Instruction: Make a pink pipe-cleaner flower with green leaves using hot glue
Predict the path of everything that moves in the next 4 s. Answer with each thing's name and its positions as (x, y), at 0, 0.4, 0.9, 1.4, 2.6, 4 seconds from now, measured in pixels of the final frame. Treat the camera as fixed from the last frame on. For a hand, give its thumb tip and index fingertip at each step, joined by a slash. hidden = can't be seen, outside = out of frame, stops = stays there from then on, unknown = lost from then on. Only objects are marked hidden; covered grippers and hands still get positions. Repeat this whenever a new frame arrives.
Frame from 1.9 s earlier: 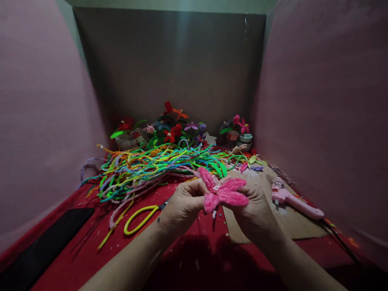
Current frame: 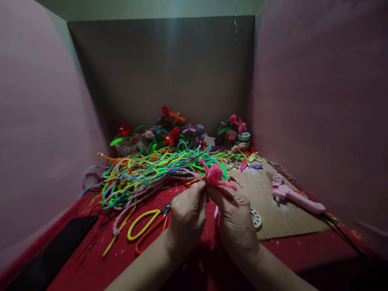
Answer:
pink pipe-cleaner flower: (214, 176) (205, 172) (194, 167) (194, 167) (202, 177) (207, 179)
pink pipe-cleaner petal: (244, 166) (244, 166) (244, 166) hidden (224, 180) (221, 192)
left hand: (208, 197)/(212, 188) (206, 185)/(205, 184) (200, 179)/(196, 180) (199, 179)/(195, 183) (209, 187)/(210, 185) (215, 193)/(212, 193)
right hand: (209, 189)/(204, 181) (207, 195)/(203, 186) (253, 161)/(247, 162) (245, 164)/(244, 166) (223, 183)/(223, 177) (225, 195)/(226, 182)

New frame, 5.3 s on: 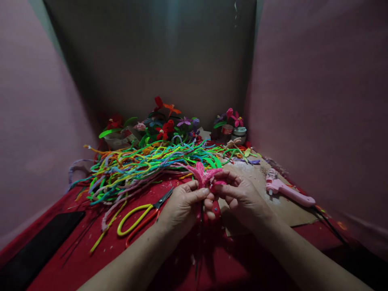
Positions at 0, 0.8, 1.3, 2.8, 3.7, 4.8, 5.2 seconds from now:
pink pipe-cleaner flower: (204, 175) (199, 173) (195, 171) (197, 171) (199, 172) (195, 171) (196, 170)
pink pipe-cleaner petal: (218, 183) (213, 178) (206, 175) (207, 175) stops
pink hot glue gun: (286, 190) (281, 186) (286, 181) (249, 200) (251, 202) (275, 189) (280, 198)
left hand: (212, 191)/(213, 187) (208, 187)/(205, 185) (203, 183)/(201, 182) (203, 182)/(202, 185) (203, 183)/(202, 185) (205, 181)/(204, 177) (206, 182)/(204, 179)
right hand: (217, 188)/(219, 177) (289, 194)/(285, 184) (293, 191)/(285, 181) (261, 219)/(249, 200) (265, 221)/(254, 203) (284, 194)/(279, 185) (275, 229)/(261, 213)

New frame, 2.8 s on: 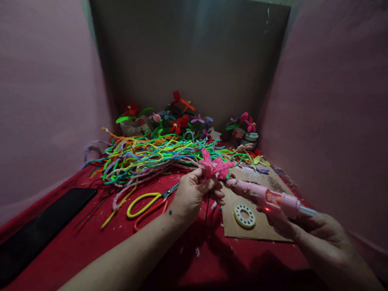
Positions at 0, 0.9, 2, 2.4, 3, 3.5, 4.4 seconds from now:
pink pipe-cleaner flower: (213, 167) (215, 168) (211, 167) (212, 166) (215, 168) (219, 171) (224, 175)
pink pipe-cleaner petal: (223, 172) (224, 172) (224, 172) (225, 173) (230, 177) (237, 181) (240, 176)
pink hot glue gun: (272, 200) (276, 202) (285, 197) (296, 203) stops
left hand: (219, 179)/(217, 181) (218, 179)/(216, 181) (221, 178)/(218, 174) (222, 179)/(219, 176) (226, 183)/(223, 180) (229, 187)/(228, 183) (234, 191)/(233, 185)
right hand: (274, 222)/(262, 203) (277, 225)/(266, 207) (292, 204)/(287, 195) (280, 237)/(268, 219) (276, 215)/(266, 211) (239, 180)/(236, 176) (234, 178)/(234, 179)

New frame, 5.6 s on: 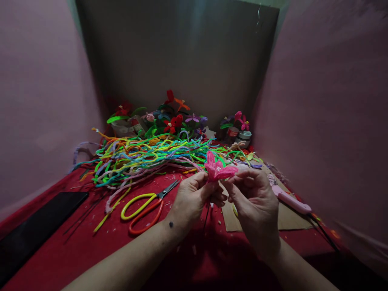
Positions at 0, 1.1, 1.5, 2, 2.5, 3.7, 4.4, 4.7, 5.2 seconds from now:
pink pipe-cleaner flower: (217, 170) (230, 175) (236, 183) (239, 183) (240, 179) (203, 156) (195, 155) (196, 156) (204, 164)
round white and yellow thread spool: (236, 211) hidden hidden hidden hidden (240, 186) (213, 180) hidden hidden
left hand: (222, 181)/(223, 184) (228, 194)/(231, 209) (228, 191)/(229, 207) (236, 190)/(236, 214) (233, 187)/(226, 205) (205, 163)/(205, 175) (196, 164)/(201, 167) (198, 167)/(202, 169) (204, 167)/(205, 180)
right hand: (226, 184)/(235, 176) (226, 188)/(221, 183) (231, 195)/(228, 190) (241, 191)/(244, 215) (238, 188)/(233, 186) (242, 192)/(236, 167) (213, 182)/(204, 176) (208, 178)/(205, 183) (209, 175)/(207, 182)

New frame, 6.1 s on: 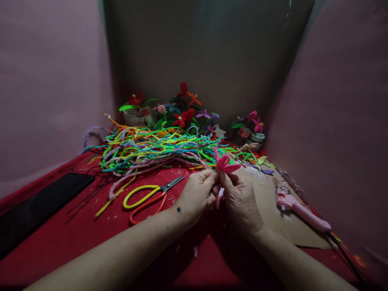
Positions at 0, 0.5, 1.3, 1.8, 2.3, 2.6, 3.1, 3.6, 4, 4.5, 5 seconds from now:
pink pipe-cleaner flower: (223, 165) (224, 164) (234, 164) (234, 164) (233, 164) (230, 164) (230, 167) (234, 165) stops
left hand: (223, 171)/(217, 188) (222, 170)/(219, 185) (226, 172)/(223, 192) (225, 181)/(225, 169) (222, 178)/(225, 179) (226, 174)/(223, 178) (226, 183)/(225, 184) (232, 180)/(231, 183) (228, 178)/(226, 186) (231, 178)/(230, 190) (235, 185)/(229, 180)
right hand: (221, 173)/(216, 176) (222, 173)/(216, 182) (228, 176)/(226, 187) (229, 173)/(224, 173) (229, 173)/(227, 178) (227, 173)/(223, 176) (227, 180)/(225, 176) (230, 174)/(225, 174) (234, 174)/(225, 172) (231, 176)/(227, 176) (232, 173)/(226, 171)

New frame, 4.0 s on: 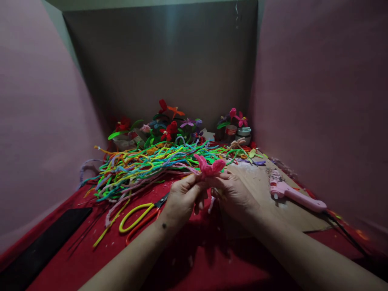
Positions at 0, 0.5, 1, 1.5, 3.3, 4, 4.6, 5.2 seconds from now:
pink pipe-cleaner flower: (210, 169) (210, 169) (211, 166) (211, 168) (213, 171) (213, 172) (215, 166) (215, 157)
left hand: (208, 182)/(208, 190) (209, 182)/(211, 194) (215, 188)/(210, 184) (204, 185)/(205, 186) (207, 190)/(204, 180) (208, 185)/(206, 194) (196, 171)/(189, 153) (201, 169)/(200, 170)
right hand: (210, 178)/(204, 177) (208, 180)/(207, 181) (211, 177)/(206, 175) (207, 178)/(205, 178) (209, 179)/(205, 175) (212, 184)/(210, 189) (213, 177)/(208, 175) (211, 171)/(210, 167)

